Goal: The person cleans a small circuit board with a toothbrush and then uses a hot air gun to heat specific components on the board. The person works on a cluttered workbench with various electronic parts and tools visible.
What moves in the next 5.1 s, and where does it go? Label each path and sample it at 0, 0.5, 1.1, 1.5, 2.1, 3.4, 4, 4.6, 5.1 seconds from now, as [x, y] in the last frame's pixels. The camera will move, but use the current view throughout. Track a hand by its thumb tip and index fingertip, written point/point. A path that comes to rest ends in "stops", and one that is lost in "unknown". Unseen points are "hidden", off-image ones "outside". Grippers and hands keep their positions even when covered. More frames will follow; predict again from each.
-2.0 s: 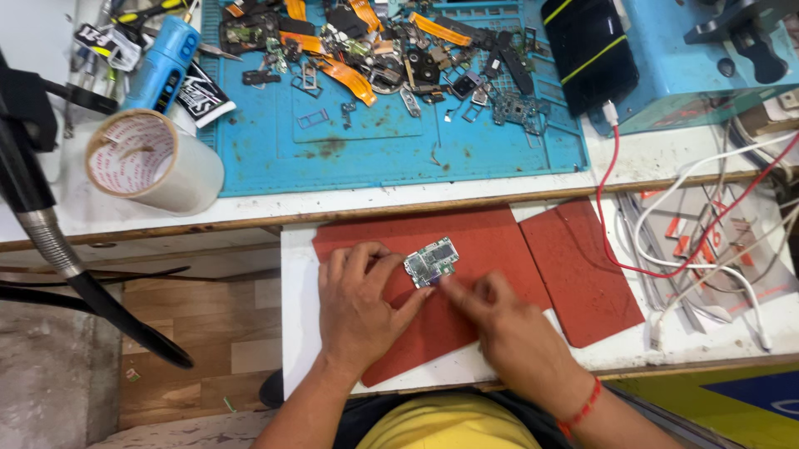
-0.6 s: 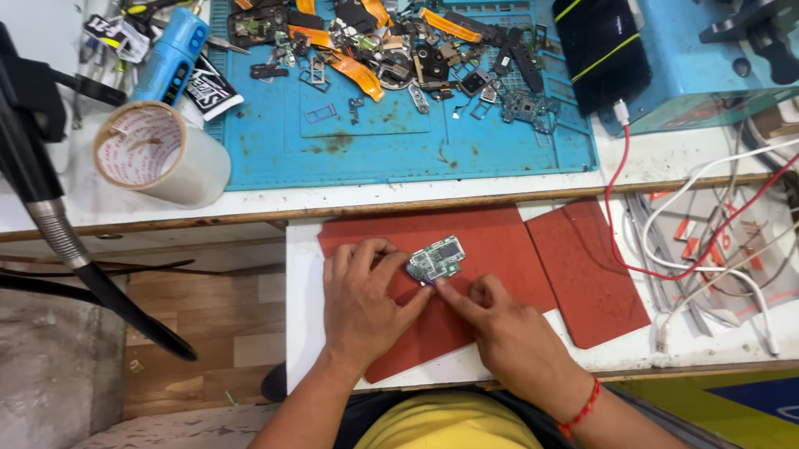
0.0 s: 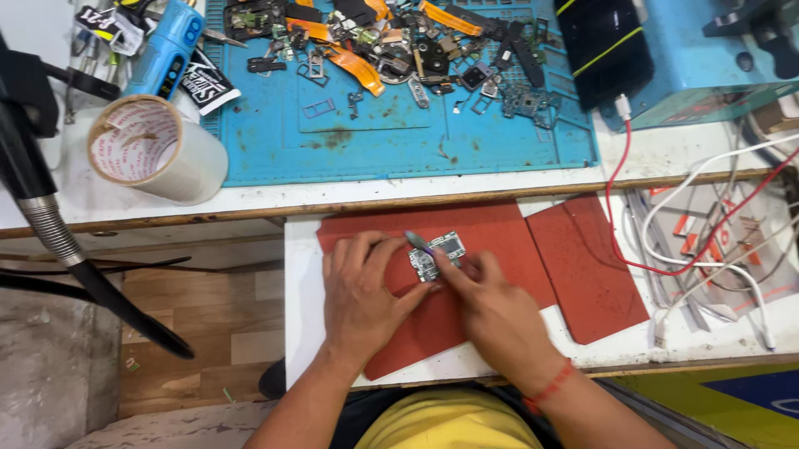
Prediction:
purple toothbrush: [433, 253] [461, 244] [439, 273] [444, 272] [467, 241] [441, 260] [461, 245] [439, 270] [447, 258]
small green circuit board: [437, 256] [438, 262] [441, 253] [435, 254] [444, 247] [434, 224] [423, 229] [433, 262] [465, 246]
right hand: [476, 295]/[441, 251] [496, 285]/[468, 242] [492, 311]/[444, 263] [491, 312]/[450, 271] [505, 277]/[476, 240] [484, 291]/[444, 254] [489, 300]/[461, 250] [485, 305]/[445, 268] [499, 288]/[453, 254]

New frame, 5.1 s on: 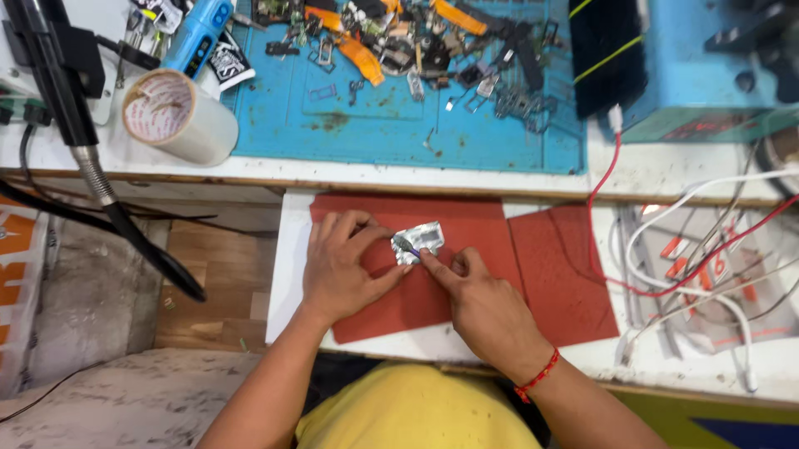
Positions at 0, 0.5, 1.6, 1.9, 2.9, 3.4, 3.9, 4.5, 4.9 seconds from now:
purple toothbrush: [418, 254] [444, 254] [421, 256] [438, 235] [429, 248] [412, 260] [429, 263] [419, 252] [427, 248]
small green circuit board: [418, 242] [412, 246] [391, 234] [391, 234] [404, 240] [401, 239] [400, 247] stops
left hand: [403, 269]/[388, 237] [402, 273]/[385, 240] [411, 276]/[398, 232] [462, 291]/[452, 250] [398, 272]/[386, 236] [393, 270]/[376, 233] [394, 271]/[378, 239] [393, 275]/[374, 229] [390, 271]/[375, 227]
right hand: [463, 292]/[425, 251] [485, 296]/[452, 249] [453, 299]/[427, 256] [464, 278]/[445, 239] [460, 290]/[435, 246] [449, 301]/[416, 257] [457, 309]/[434, 264] [452, 289]/[425, 250] [456, 289]/[431, 243]

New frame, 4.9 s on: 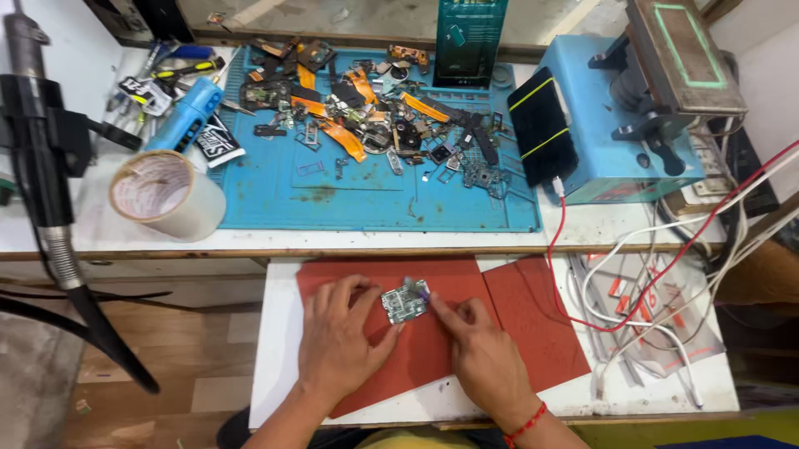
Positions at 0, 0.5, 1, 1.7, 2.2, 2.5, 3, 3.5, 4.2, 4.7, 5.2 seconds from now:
purple toothbrush: [427, 297] [427, 287] [424, 308] [420, 304] [415, 304] [434, 280] [430, 292] [417, 311] [415, 313] [418, 286] [429, 297]
small green circuit board: [406, 302] [406, 296] [409, 295] [407, 290] [416, 286] [415, 295] [411, 289] [414, 291] [411, 294] stops
right hand: [460, 333]/[431, 292] [464, 329]/[435, 287] [460, 349]/[427, 305] [457, 352]/[423, 301] [459, 350]/[419, 299] [468, 322]/[445, 279] [463, 336]/[438, 290] [458, 358]/[426, 309] [461, 343]/[418, 308] [458, 319]/[428, 281] [466, 339]/[434, 292]

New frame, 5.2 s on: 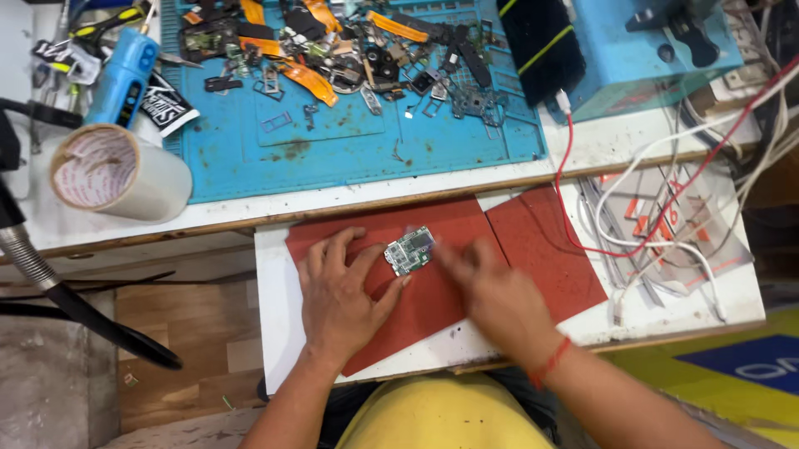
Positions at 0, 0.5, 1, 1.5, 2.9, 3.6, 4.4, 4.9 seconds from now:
purple toothbrush: [434, 248] [426, 257] [440, 245] [432, 259] [435, 233] [428, 235] [416, 261] [419, 257]
right hand: [479, 285]/[440, 242] [471, 296]/[434, 255] [481, 275]/[444, 240] [482, 309]/[438, 251] [468, 269]/[442, 229] [466, 270]/[432, 228] [463, 291]/[420, 256] [461, 284]/[422, 253]

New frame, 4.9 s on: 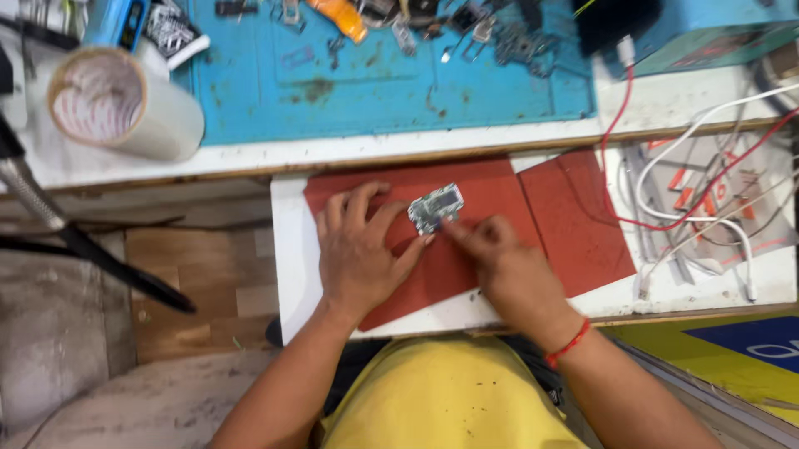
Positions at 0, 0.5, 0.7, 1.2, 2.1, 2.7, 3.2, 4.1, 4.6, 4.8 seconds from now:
purple toothbrush: [442, 224] [471, 194] [443, 235] [452, 217] [427, 245] [427, 263] [386, 209] [388, 249] [375, 246] [378, 250]
small green circuit board: [436, 208] [431, 211] [432, 210] [435, 214] [421, 202] [421, 202] [420, 200] [430, 223] [419, 223] [417, 224]
left hand: [426, 243]/[403, 211] [427, 243]/[402, 211] [427, 243]/[402, 211] [427, 247]/[402, 215] [440, 251]/[452, 255] [406, 296]/[417, 265] [361, 252]/[372, 215] [376, 267]/[376, 255] [366, 266]/[366, 253] [373, 263]/[367, 274]
right hand: [485, 256]/[446, 221] [494, 237]/[474, 191] [478, 273]/[447, 233] [491, 252]/[454, 213] [444, 282]/[446, 238] [458, 247]/[435, 229] [440, 223]/[439, 179] [455, 234]/[449, 206] [444, 233]/[437, 206] [444, 234]/[434, 205]

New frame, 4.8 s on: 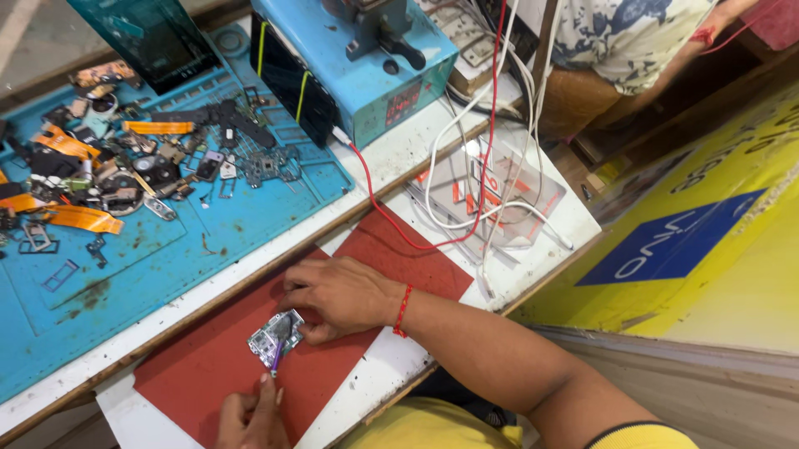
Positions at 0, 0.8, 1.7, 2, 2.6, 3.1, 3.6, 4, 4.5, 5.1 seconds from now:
purple toothbrush: [272, 367] [253, 357] [249, 369] [244, 363] [254, 367] [249, 370] [241, 350] [253, 360] [234, 354] [258, 368]
left hand: [272, 383]/[272, 398] [251, 374]/[245, 358] [238, 391]/[234, 391] [239, 374]/[234, 384] [260, 388]/[253, 388] [262, 399]/[256, 376] [247, 391]/[246, 369] [251, 395]/[253, 372] [241, 395]/[237, 375] [255, 410]/[253, 381]
right hand: [307, 332]/[285, 312] [307, 324]/[286, 301] [305, 335]/[286, 311] [303, 334]/[284, 312] [299, 327]/[275, 311] [301, 325]/[277, 312] [300, 313]/[273, 298] [297, 314]/[272, 300] [296, 317]/[271, 300] [299, 311]/[276, 296]

